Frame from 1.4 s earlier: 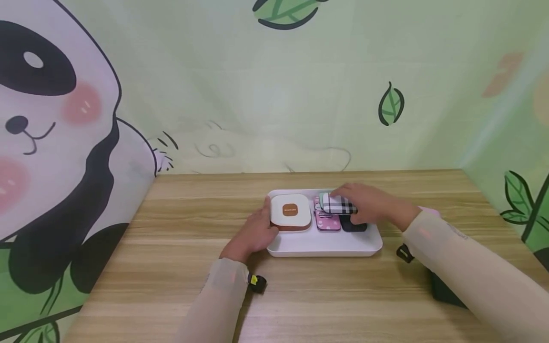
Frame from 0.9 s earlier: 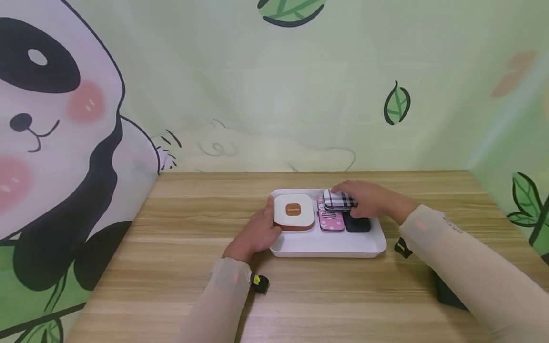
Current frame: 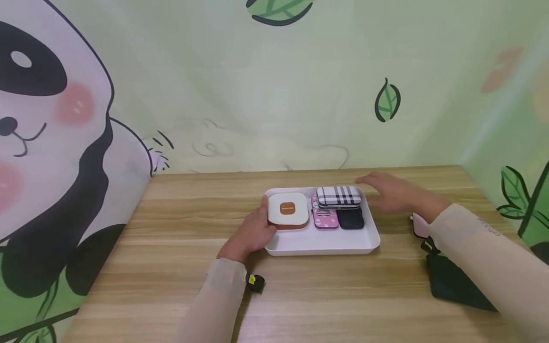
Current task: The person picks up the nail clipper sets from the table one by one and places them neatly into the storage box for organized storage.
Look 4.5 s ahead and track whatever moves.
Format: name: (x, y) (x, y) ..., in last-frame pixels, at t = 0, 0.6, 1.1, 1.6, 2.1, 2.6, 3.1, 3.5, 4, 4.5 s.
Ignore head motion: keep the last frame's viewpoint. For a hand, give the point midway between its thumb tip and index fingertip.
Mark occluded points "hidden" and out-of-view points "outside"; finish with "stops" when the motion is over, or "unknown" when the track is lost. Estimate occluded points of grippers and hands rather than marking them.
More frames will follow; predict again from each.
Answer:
pink cartoon nail clipper case: (421, 225) (426, 223) (426, 225) (424, 223) (427, 223) (432, 224) (396, 203) (364, 204) (340, 214) (338, 218)
right hand: (352, 190) (400, 208) (409, 216) (408, 217) (408, 217) (409, 213) (385, 200) (359, 205) (337, 216) (333, 223)

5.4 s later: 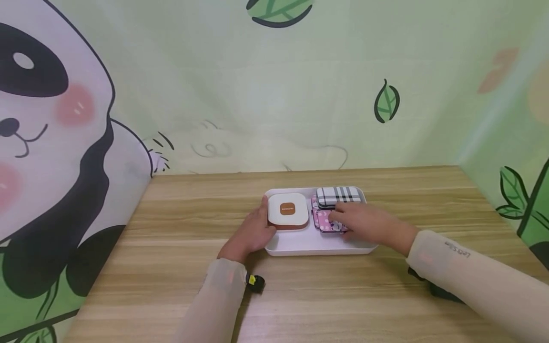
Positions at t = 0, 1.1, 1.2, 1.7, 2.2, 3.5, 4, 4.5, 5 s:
large dark green case: (445, 293) (445, 293) (445, 293) (445, 293) (445, 293) (466, 287) (437, 257) (361, 222) (330, 211)
right hand: (328, 227) (330, 223) (332, 221) (357, 221) (383, 221) (425, 272) (402, 242) (360, 214) (329, 207)

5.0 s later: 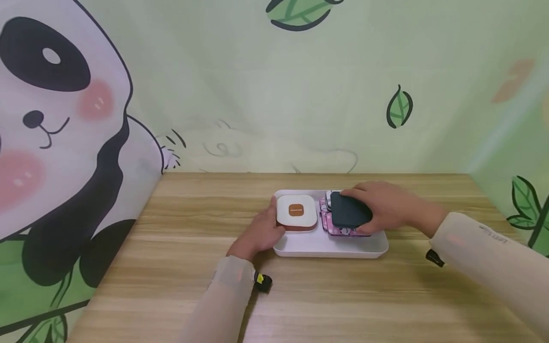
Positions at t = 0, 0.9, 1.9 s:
large dark green case: (358, 211) (314, 200) (299, 209)
right hand: (338, 209) (298, 199) (286, 208)

